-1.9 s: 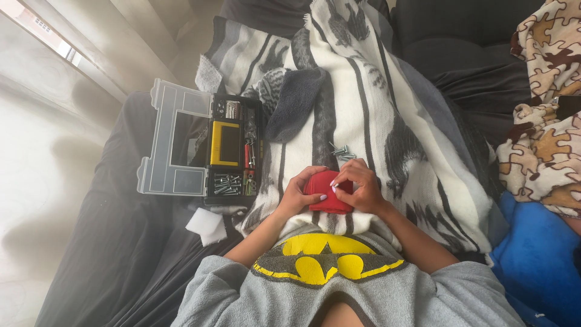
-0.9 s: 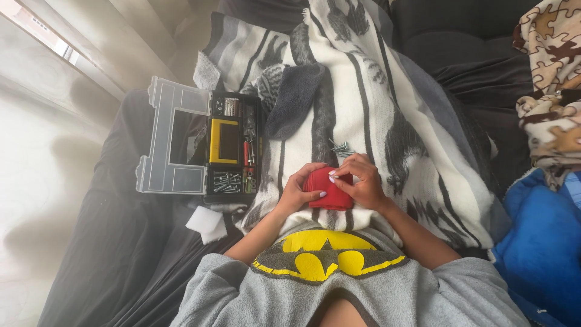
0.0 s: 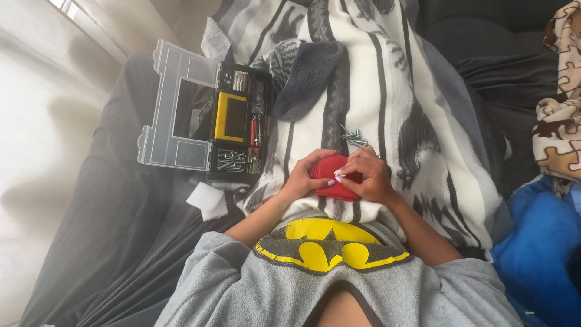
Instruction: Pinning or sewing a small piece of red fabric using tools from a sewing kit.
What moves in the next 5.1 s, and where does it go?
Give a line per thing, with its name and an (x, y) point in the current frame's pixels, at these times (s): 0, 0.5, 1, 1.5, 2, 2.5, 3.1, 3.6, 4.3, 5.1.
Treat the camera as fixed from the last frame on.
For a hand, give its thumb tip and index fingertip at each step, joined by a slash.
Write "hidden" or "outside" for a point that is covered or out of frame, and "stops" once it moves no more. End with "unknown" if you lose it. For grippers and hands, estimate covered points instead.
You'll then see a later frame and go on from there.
folded red cloth: (335, 178) (336, 178) (336, 178) (336, 178) (335, 177) (336, 177) (334, 177) (333, 176) (276, 151) (268, 168)
small silver screw: (340, 175) (343, 169) (346, 167) (345, 172) (343, 174) (341, 173) (341, 172) (340, 166) (277, 138) (268, 154)
left hand: (332, 184)/(335, 154) (332, 184)/(336, 154) (332, 184)/(336, 155) (332, 184)/(336, 154) (331, 182)/(336, 154) (332, 183)/(335, 153) (331, 183)/(334, 154) (327, 181)/(331, 151) (261, 141)/(260, 118) (245, 166)/(261, 129)
right hand: (340, 178)/(342, 175) (342, 172)/(344, 168) (344, 169)/(347, 166) (346, 174)/(348, 172) (344, 176)/(345, 173) (341, 176)/(343, 173) (340, 175)/(341, 171) (340, 170)/(343, 165) (275, 140)/(279, 137) (270, 157)/(267, 149)

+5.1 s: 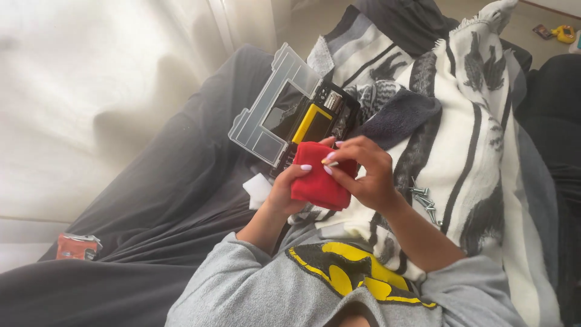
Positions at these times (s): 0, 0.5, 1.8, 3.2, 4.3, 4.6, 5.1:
folded red cloth: (322, 176) (335, 178) (339, 180) (339, 176) (224, 129) (231, 131) (239, 129)
small silver screw: (331, 164) (344, 172) (346, 175) (351, 164) (308, 161) hidden hidden
left hand: (306, 166)/(330, 141) (317, 164)/(336, 152) (322, 166)/(341, 158) (323, 163)/(339, 154) (195, 135)/(209, 112) (204, 135)/(221, 111) (211, 132)/(227, 111)
right hand: (331, 167)/(333, 160) (342, 177)/(344, 169) (343, 176)/(347, 174) (350, 165)/(353, 161) (308, 165)/(307, 157) (288, 162)/(288, 156) (286, 169)/(290, 165)

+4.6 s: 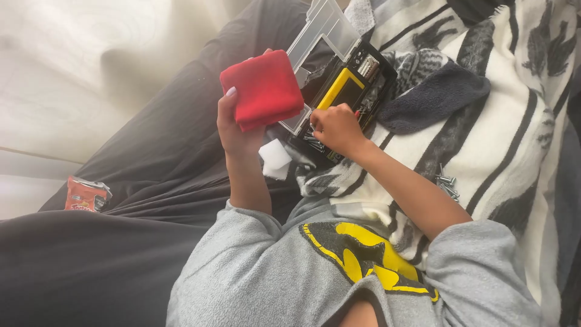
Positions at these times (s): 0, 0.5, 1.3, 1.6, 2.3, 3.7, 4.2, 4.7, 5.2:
folded red cloth: (262, 90) (271, 88) (273, 89) (274, 89) (276, 91) (279, 94) (280, 93) (294, 90) (304, 104)
small silver screw: hidden hidden hidden hidden hidden hidden hidden (441, 176) (390, 135)
left hand: (232, 91)/(253, 64) (239, 88)/(259, 64) (241, 89)/(262, 63) (243, 88)/(262, 64) (245, 90)/(266, 66) (249, 92)/(271, 66) (251, 89)/(272, 72) (268, 84)/(292, 72) (279, 97)/(304, 73)
right hand: (314, 131)/(315, 125) (310, 138)/(315, 135) (311, 132)/(317, 132) (327, 136)/(323, 128) (318, 122)/(321, 119) (320, 141)/(320, 134) (433, 178)/(443, 162) (443, 180)/(446, 180) (392, 141)/(391, 130)

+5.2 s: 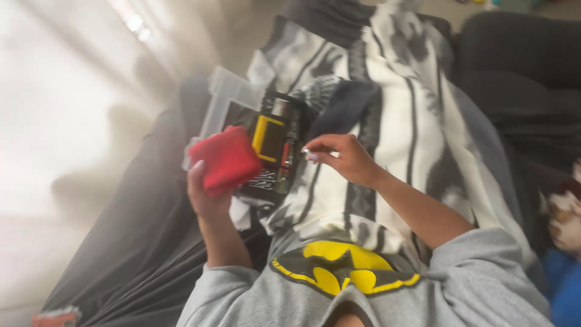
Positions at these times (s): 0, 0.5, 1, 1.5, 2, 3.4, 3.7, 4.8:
folded red cloth: (225, 160) (236, 168) (255, 172) (255, 175) (256, 173) (259, 175) stops
small silver screw: (307, 154) (240, 165) (254, 162) (256, 164) (260, 170) (261, 171) (264, 166) (267, 163)
left hand: (200, 164)/(215, 136) (217, 170)/(227, 142) (241, 171)/(231, 139) (256, 181)/(246, 154) (259, 189)/(244, 145) (257, 191)/(245, 149) (260, 192)/(247, 149) (260, 195)/(249, 152)
right hand: (310, 158)/(306, 150) (242, 168)/(240, 161) (254, 162)/(256, 160) (257, 167)/(263, 166) (261, 173)/(257, 166) (261, 177)/(262, 170) (263, 169)/(264, 162) (266, 166)/(266, 162)

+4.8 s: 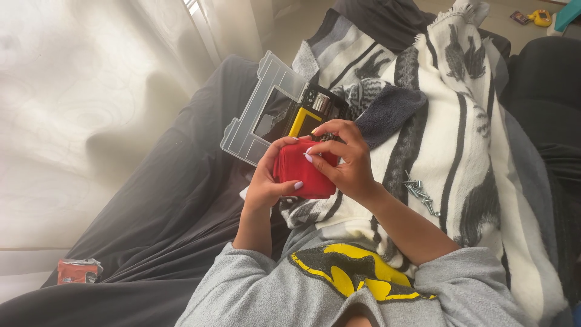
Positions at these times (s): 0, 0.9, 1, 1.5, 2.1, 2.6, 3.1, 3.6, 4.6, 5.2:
small silver screw: (313, 154) (312, 158) (311, 160) (318, 160) (318, 166) (312, 158) (317, 154) (314, 165) (316, 163) (311, 168)
right hand: (311, 157)/(314, 153) (308, 164)/(313, 156) (308, 169)/(311, 158) (315, 163)/(319, 159) (315, 169)/(318, 164) (313, 171)/(313, 158) (317, 158)/(317, 152) (312, 173)/(314, 163) (310, 166)/(315, 160) (308, 174)/(310, 167)

